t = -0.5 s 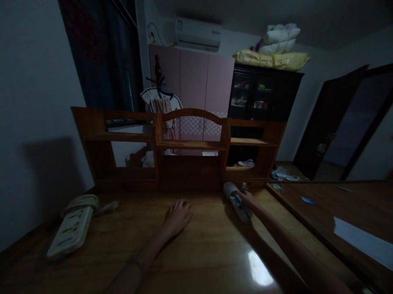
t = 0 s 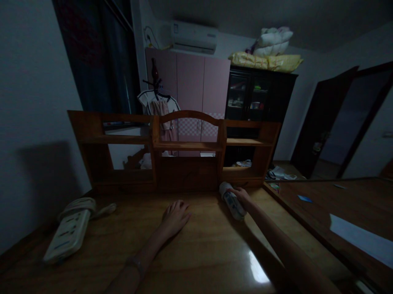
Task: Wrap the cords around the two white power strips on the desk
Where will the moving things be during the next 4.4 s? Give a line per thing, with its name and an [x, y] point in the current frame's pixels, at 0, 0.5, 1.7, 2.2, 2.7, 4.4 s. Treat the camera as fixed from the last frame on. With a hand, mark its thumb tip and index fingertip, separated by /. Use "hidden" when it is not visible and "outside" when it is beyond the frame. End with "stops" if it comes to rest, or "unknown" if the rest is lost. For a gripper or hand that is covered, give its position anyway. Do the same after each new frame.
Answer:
left hand: [190, 213]/[190, 206] [239, 205]/[226, 194] [245, 203]/[230, 191] [246, 207]/[237, 191] [246, 199]/[239, 191] [231, 189]/[223, 180]
right hand: [229, 189]/[232, 190] [232, 189]/[233, 194] [242, 192]/[238, 189] [242, 191]/[242, 192] [245, 190]/[242, 194] [252, 184]/[247, 187]

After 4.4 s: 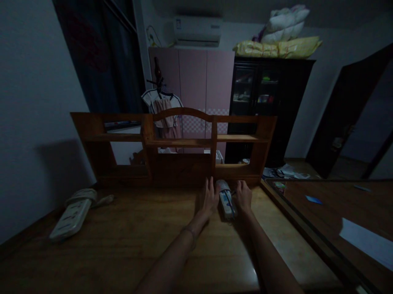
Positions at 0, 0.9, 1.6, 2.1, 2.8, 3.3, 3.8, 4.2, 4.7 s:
cream-white power strip with cream cord: [73, 216] hidden [157, 195] [161, 197] [140, 186] [152, 190] [136, 187] [149, 188] [163, 201]
right hand: [240, 182]/[236, 184] [222, 186]/[221, 182] [169, 165]/[167, 166] [162, 179]/[161, 183] [175, 161]/[175, 159] [200, 136]/[200, 136] [201, 143]/[198, 142] [182, 150]/[178, 151] [158, 184]/[161, 175]

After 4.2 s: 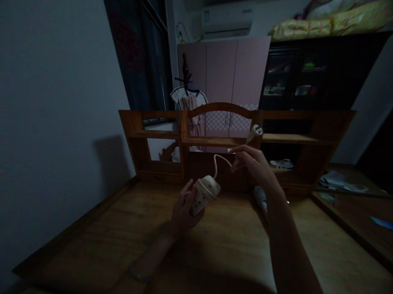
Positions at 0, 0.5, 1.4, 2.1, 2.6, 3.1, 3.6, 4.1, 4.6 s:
cream-white power strip with cream cord: [203, 195] [214, 211] [208, 198] [195, 194] [196, 194] [192, 193] [201, 198] [202, 196] [198, 193]
left hand: [202, 206]/[196, 187] [207, 219]/[214, 208] [201, 210]/[208, 193] [199, 204]/[184, 186] [200, 204]/[187, 187] [199, 202]/[180, 183] [202, 206]/[190, 189] [199, 206]/[199, 188] [198, 204]/[196, 183]
right hand: [237, 152]/[231, 153] [207, 189]/[206, 178] [206, 181]/[201, 168] [219, 168]/[215, 163] [208, 175]/[205, 173] unknown

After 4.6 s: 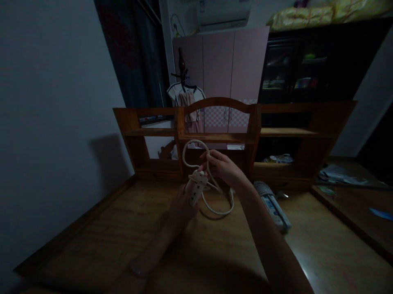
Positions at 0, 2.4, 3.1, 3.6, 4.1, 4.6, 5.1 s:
cream-white power strip with cream cord: [195, 189] [171, 192] [174, 192] [175, 194] [176, 188] [187, 200] [193, 218]
left hand: [196, 200]/[193, 180] [172, 185]/[177, 185] [176, 186]/[181, 184] [174, 191]/[187, 192] [182, 186]/[177, 176] [185, 192]/[198, 194] unknown
right hand: [207, 156]/[203, 157] [244, 179]/[238, 177] [205, 191]/[194, 188] [200, 202]/[199, 199] [211, 183]/[209, 184] [215, 191]/[215, 184] [205, 191]/[206, 182]

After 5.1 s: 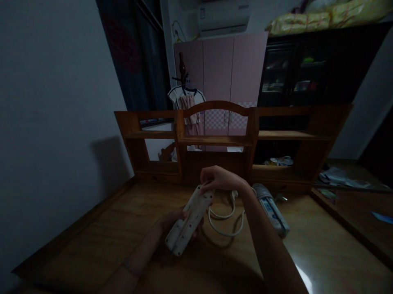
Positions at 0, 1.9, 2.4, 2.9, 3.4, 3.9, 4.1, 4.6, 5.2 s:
cream-white power strip with cream cord: [189, 220] [183, 199] [182, 196] [174, 191] [196, 199] [198, 201] [197, 199] [182, 197] [180, 197]
right hand: [202, 193]/[203, 184] [198, 180]/[196, 184] [203, 183]/[200, 183] [192, 178]/[197, 183] [200, 182]/[197, 184] [197, 181]/[195, 182] [197, 177]/[195, 181] [194, 182]/[196, 186] [204, 181]/[206, 182]

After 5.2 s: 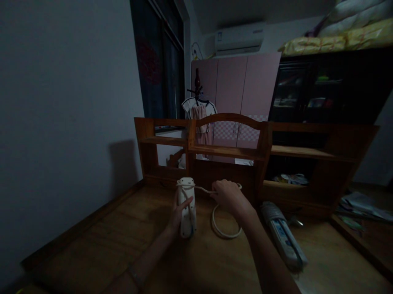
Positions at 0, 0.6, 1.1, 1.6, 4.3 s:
cream-white power strip with cream cord: [187, 207] [188, 207] [200, 213] [211, 219] [192, 218]
left hand: [193, 197]/[188, 190] [196, 200]/[187, 184] [208, 216]/[205, 204] [207, 229]/[211, 211] [199, 205]/[192, 189]
right hand: [212, 193]/[215, 194] [199, 195]/[202, 201] [204, 195]/[200, 198] [204, 200]/[204, 198] [197, 193]/[188, 182]

